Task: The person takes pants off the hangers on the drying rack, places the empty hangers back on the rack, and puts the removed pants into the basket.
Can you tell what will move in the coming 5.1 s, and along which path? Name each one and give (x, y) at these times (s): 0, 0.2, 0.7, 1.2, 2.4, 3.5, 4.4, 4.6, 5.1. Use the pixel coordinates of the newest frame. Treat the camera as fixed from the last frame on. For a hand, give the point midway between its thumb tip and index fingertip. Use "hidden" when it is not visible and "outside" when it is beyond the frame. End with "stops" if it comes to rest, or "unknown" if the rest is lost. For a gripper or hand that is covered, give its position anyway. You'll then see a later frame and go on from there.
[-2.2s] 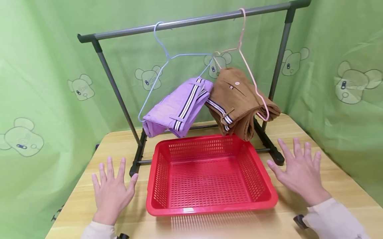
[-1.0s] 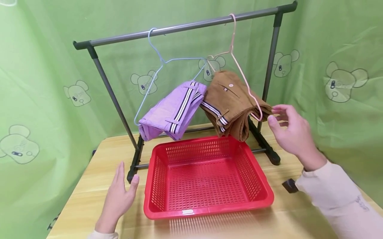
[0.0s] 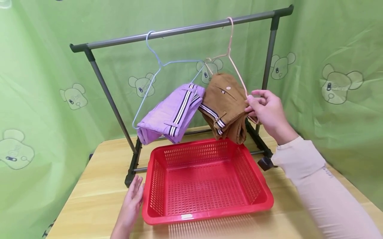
left hand: (150, 178) (154, 180) (158, 183) stops
right hand: (257, 95) (253, 96) (249, 98) (251, 96) (252, 95) (253, 93) (256, 93) stops

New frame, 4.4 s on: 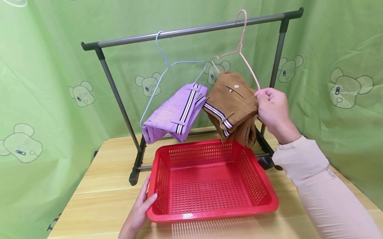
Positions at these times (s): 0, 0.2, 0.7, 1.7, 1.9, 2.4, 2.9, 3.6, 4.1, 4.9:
pink wire hanger: (239, 51) (240, 51) (242, 49) (245, 47) (247, 48) (249, 50) (249, 53) (248, 58) (244, 62) (243, 63)
folded brown pants: (232, 108) (232, 108) (233, 107) (235, 107) (236, 107) (238, 110) (240, 113) (239, 117) (237, 121) (237, 122)
left hand: (162, 181) (162, 182) (162, 181) (162, 181) (162, 181) (164, 181) (164, 180) (162, 168) (170, 160) (202, 145)
right hand: (264, 94) (264, 94) (266, 92) (270, 91) (270, 93) (274, 95) (276, 97) (277, 102) (275, 105) (273, 107)

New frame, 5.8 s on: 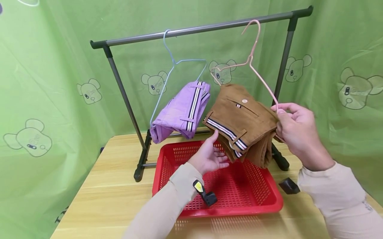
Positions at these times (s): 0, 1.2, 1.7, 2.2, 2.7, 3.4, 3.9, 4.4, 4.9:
pink wire hanger: (249, 64) (247, 67) (248, 69) (247, 69) (249, 69) (248, 71) (248, 72) (248, 73) (251, 74)
folded brown pants: (242, 123) (240, 127) (242, 129) stops
left hand: (229, 140) (232, 133) (236, 134) (239, 133) (239, 129) stops
right hand: (280, 109) (280, 112) (281, 113) (282, 114) (283, 114) (282, 115) (283, 116) (284, 116) (287, 117)

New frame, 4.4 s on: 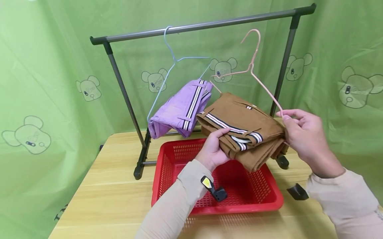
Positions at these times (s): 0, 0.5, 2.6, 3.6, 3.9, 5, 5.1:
pink wire hanger: (250, 71) (253, 72) (250, 82) (250, 84) stops
folded brown pants: (241, 129) (243, 130) (242, 129) (239, 127) (238, 126) (236, 123) (236, 123)
left hand: (242, 129) (242, 127) (241, 122) (238, 121) (237, 120) (233, 118) (232, 117)
right hand: (286, 115) (289, 116) (288, 132) (288, 132) (287, 133) (283, 133) (283, 133)

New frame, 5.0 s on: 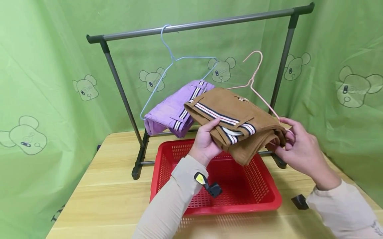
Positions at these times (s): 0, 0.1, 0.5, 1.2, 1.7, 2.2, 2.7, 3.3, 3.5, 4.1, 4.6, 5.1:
pink wire hanger: (250, 86) (250, 86) (252, 86) (252, 87) (253, 88) (254, 88) (256, 88) (258, 88) (261, 87) (260, 84) stops
folded brown pants: (235, 123) (235, 123) (234, 122) (234, 121) (234, 121) (233, 121) (233, 120) (233, 119) (231, 120) (231, 124) (232, 127) (234, 132)
left hand: (232, 118) (231, 117) (230, 117) (229, 116) (228, 116) (227, 116) (225, 115) (224, 114) (223, 113) (223, 114) (222, 116) (223, 120)
right hand: (282, 133) (282, 132) (283, 133) (286, 134) (288, 134) (289, 133) (291, 134) (292, 134) (294, 134) (294, 132) stops

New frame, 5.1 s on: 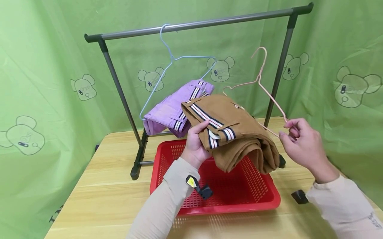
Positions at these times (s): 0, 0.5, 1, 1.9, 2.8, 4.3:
folded brown pants: (232, 131) (233, 139) (232, 143) (231, 149) (233, 156) (226, 162)
left hand: (221, 120) (223, 125) (221, 127) (221, 132) (222, 137) (208, 147)
right hand: (291, 130) (293, 126) (291, 124) (292, 123) (292, 122) (295, 122)

